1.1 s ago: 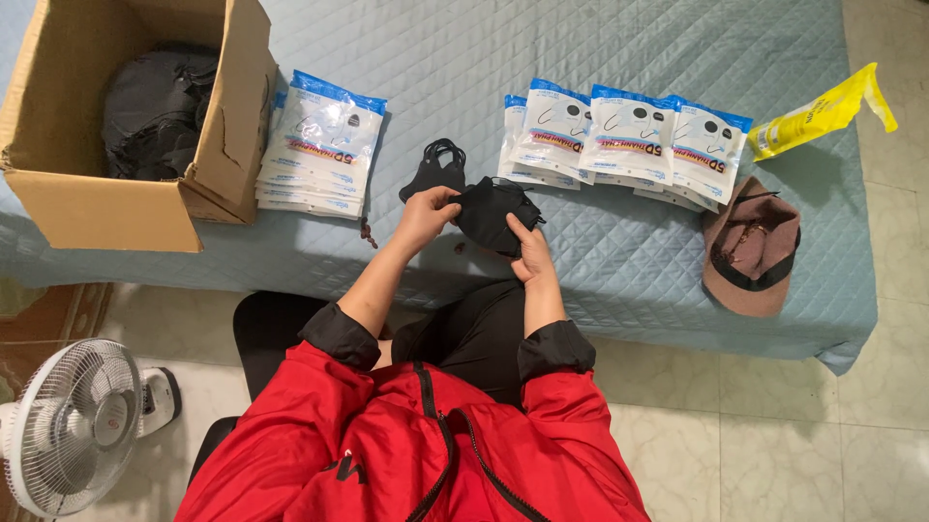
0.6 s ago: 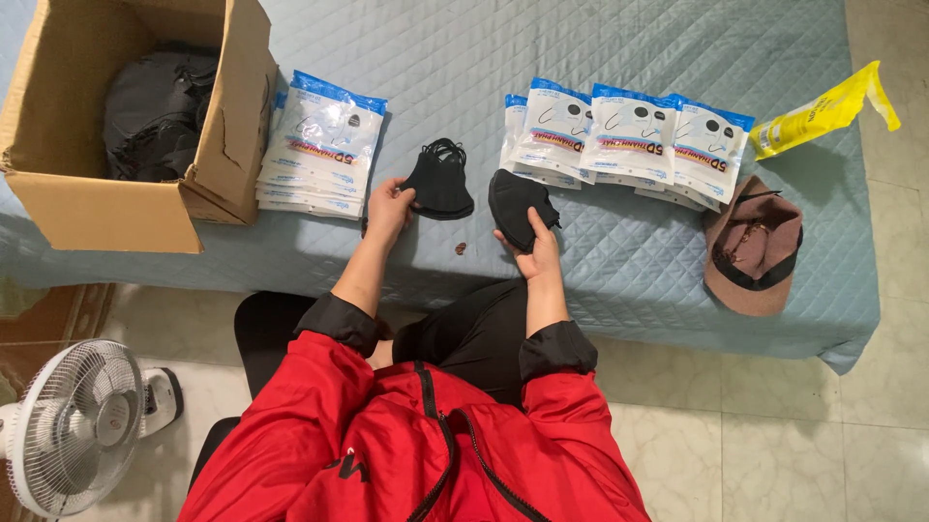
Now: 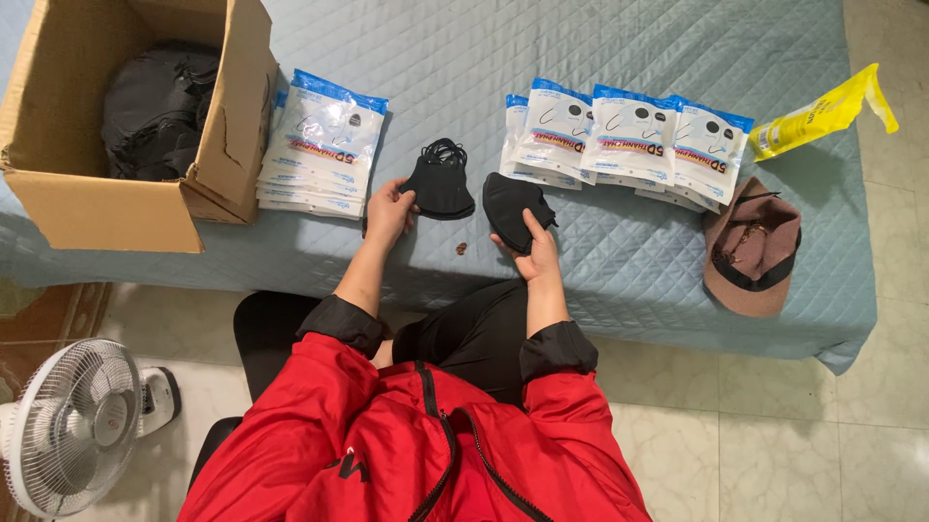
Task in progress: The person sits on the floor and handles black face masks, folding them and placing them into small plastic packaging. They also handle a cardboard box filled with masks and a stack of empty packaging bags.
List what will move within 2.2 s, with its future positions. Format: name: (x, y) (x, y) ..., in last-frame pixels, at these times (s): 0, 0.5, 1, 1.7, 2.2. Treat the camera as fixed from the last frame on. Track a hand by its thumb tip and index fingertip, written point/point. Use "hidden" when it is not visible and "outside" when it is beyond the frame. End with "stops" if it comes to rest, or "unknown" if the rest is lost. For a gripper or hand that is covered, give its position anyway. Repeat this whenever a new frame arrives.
left hand: (413, 192)/(412, 182) (413, 192)/(410, 182) (413, 192)/(410, 182) (472, 204)/(466, 181) (471, 206)/(467, 192)
right hand: (524, 207)/(519, 212) (519, 208)/(515, 210) (522, 207)/(513, 209) (503, 215)/(503, 209) (500, 215)/(501, 209)

